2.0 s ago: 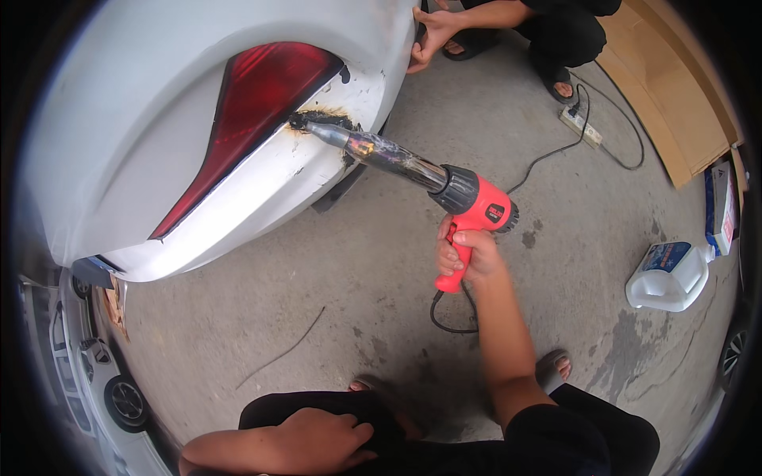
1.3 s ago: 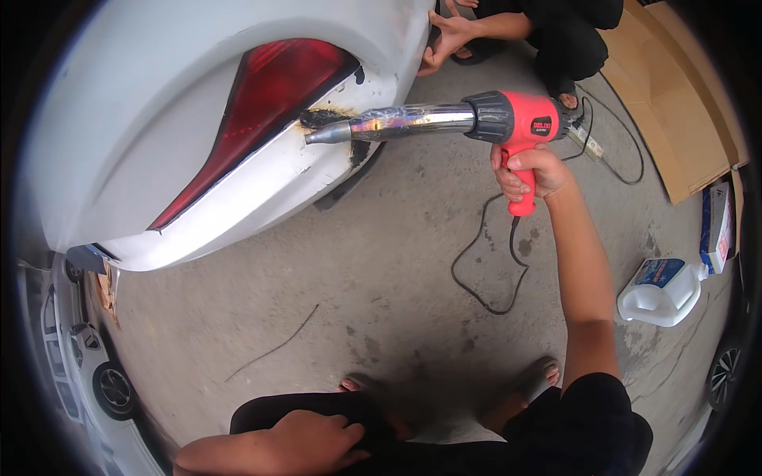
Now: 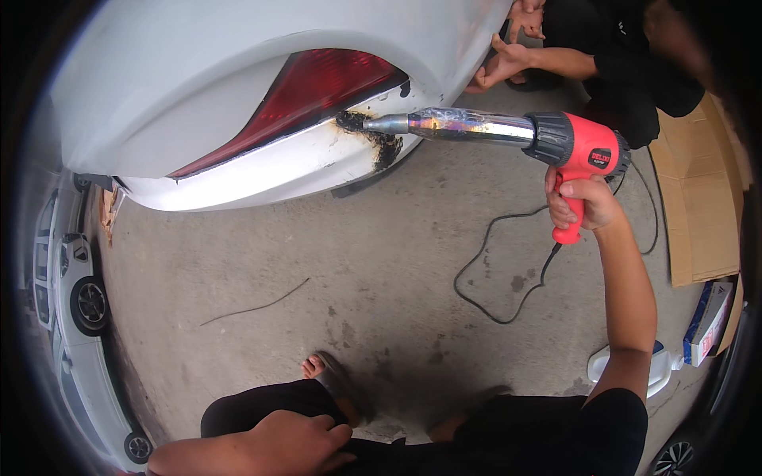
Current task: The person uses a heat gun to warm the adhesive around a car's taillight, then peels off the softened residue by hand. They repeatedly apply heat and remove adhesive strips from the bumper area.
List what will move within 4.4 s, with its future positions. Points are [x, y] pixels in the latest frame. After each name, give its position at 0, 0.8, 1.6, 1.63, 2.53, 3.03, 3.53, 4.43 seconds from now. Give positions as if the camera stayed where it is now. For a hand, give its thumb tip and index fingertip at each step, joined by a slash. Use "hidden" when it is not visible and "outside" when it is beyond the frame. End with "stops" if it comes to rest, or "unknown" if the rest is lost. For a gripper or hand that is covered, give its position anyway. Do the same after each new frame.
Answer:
red heat gun: [569, 142] [574, 146] [563, 149] [562, 147] [570, 153] [569, 161] [521, 236] [373, 214]
left hand: [354, 462]/[338, 441] [347, 468]/[331, 445] [347, 469]/[330, 447] [348, 469]/[330, 447] [347, 469]/[331, 447] [346, 471]/[330, 448] [350, 464]/[350, 446] [400, 394]/[406, 388]
right hand: [564, 189]/[552, 186] [563, 201]/[553, 199] [556, 197]/[545, 199] [556, 197]/[544, 198] [561, 200]/[545, 206] [562, 211]/[550, 216] [519, 269]/[511, 277] [587, 365]/[578, 355]

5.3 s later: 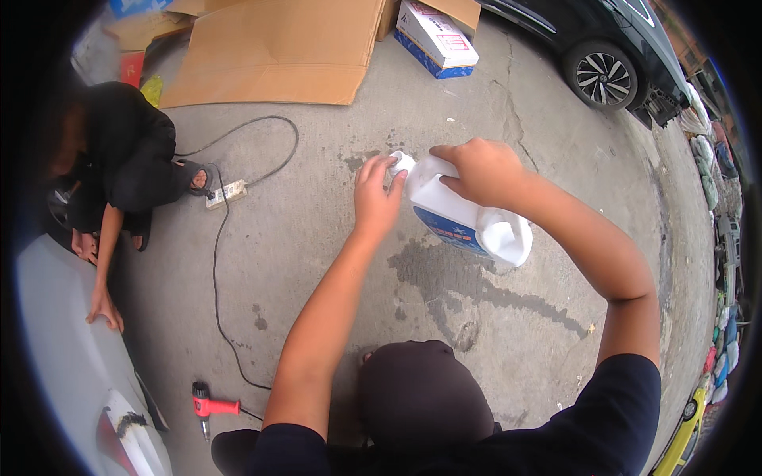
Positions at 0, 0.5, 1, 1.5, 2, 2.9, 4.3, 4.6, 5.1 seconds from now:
white plastic jug with blue label: [467, 214] [490, 227] [506, 236] [486, 226] [432, 204] hidden [256, 339] stops
left hand: [403, 175]/[392, 157] [424, 208]/[417, 198] [447, 230]/[447, 227] [420, 209]/[416, 204] [312, 276]/[308, 264] [191, 414]/[181, 412] [136, 447]/[122, 443] stops
right hand: [450, 182]/[436, 158] [465, 192]/[453, 186] [472, 199]/[465, 198] [462, 192]/[440, 181] [462, 182]/[458, 161] [125, 413]/[112, 416] stops

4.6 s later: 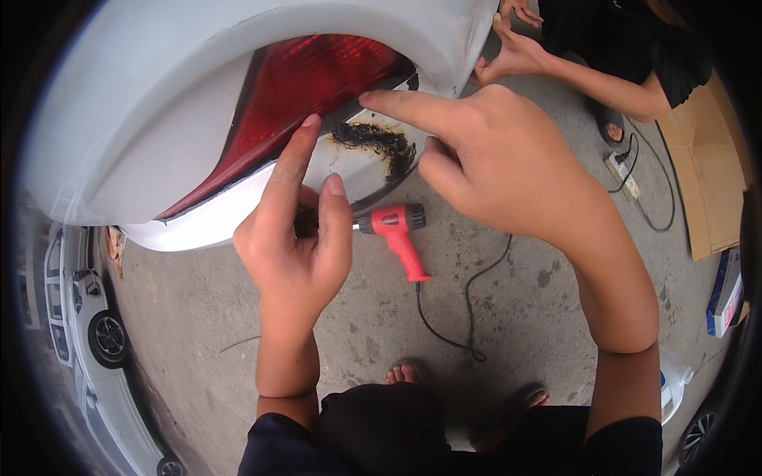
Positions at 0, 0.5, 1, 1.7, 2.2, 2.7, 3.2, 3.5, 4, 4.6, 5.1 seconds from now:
left hand: [324, 179]/[303, 121] [327, 186]/[321, 130] [320, 235]/[223, 174] [346, 212]/[279, 103] [340, 206]/[310, 113] [333, 212]/[316, 118] [306, 209]/[290, 122] [322, 214]/[312, 116] [278, 216]/[260, 152] [269, 207]/[259, 148] [332, 203]/[316, 128]
right hand: [446, 143]/[379, 101] [451, 147]/[382, 99] [454, 153]/[381, 99] [453, 157]/[382, 102] [454, 155]/[380, 98] [448, 164]/[393, 115] [447, 158]/[382, 102] [449, 159]/[383, 101] [446, 156]/[381, 98] [454, 157]/[383, 99] [453, 159]/[382, 103]

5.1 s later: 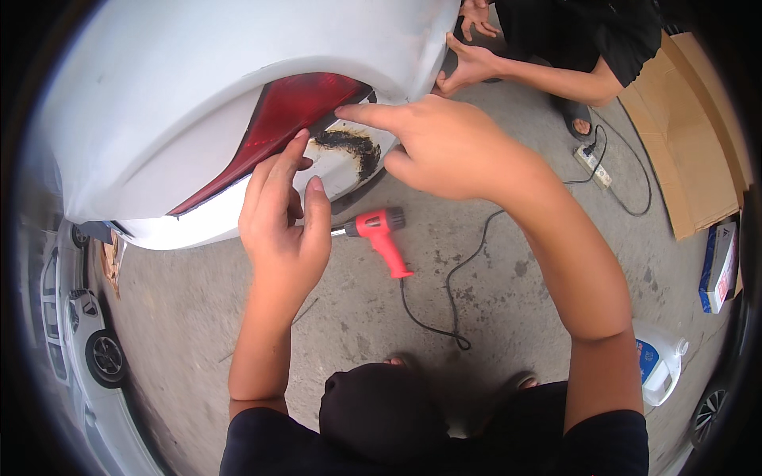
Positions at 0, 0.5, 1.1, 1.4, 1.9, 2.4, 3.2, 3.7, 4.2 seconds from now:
left hand: [316, 190]/[303, 133] [329, 215]/[352, 155] [296, 306]/[291, 270] [321, 310]/[321, 288] [252, 246]/[314, 198] [360, 234]/[327, 175] [338, 203]/[325, 160] [408, 313]/[427, 298] [688, 327]/[697, 325]
right hand: [407, 152]/[352, 114] [398, 157]/[358, 120] [403, 144]/[347, 106] [405, 153]/[359, 105] [404, 145]/[343, 103] [400, 154]/[347, 110] [399, 155]/[348, 112] [367, 156]/[350, 151] [363, 137]/[347, 133]

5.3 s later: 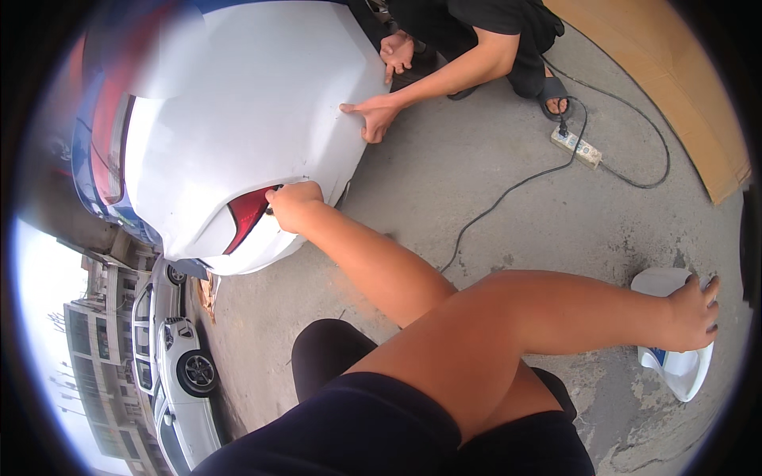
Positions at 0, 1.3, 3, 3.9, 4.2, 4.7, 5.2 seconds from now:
white plastic jug with blue label: [673, 345] [304, 364] [278, 382] [276, 404] [301, 382] [299, 376] [299, 375]
left hand: [693, 339]/[709, 325] [277, 383]/[261, 374] [268, 399]/[260, 407] [268, 421]/[279, 433] [274, 398]/[264, 405] [269, 393]/[257, 392] [297, 243]/[279, 211]
right hand: [288, 212]/[281, 202] [309, 208]/[292, 184] [307, 213]/[291, 184] [306, 216]/[293, 185] [305, 214]/[290, 185] [308, 218]/[290, 189] [303, 204]/[283, 189]

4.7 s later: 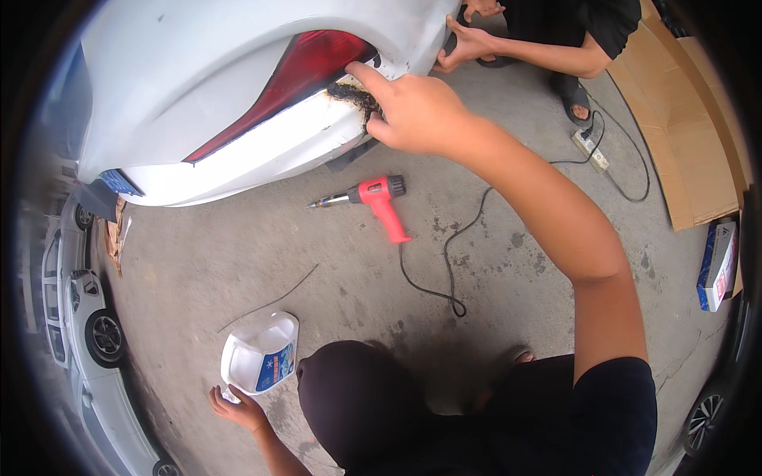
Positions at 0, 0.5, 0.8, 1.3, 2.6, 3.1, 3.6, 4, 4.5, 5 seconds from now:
left hand: [227, 385]/[210, 386] [337, 157]/[341, 98] [330, 156]/[336, 99] [347, 157]/[354, 97] [337, 138]/[346, 97] [319, 146]/[324, 99] [202, 382]/[194, 382] [240, 391]/[228, 393] [218, 388]/[216, 392] [217, 388]/[215, 392]
right hand: [380, 122]/[359, 74] [386, 99]/[354, 69] [379, 97]/[351, 64] [381, 94]/[361, 73] [387, 100]/[369, 85] [382, 101]/[353, 73] [401, 88]/[355, 57] [410, 92]/[367, 61] [397, 100]/[356, 64] [390, 99]/[357, 67]

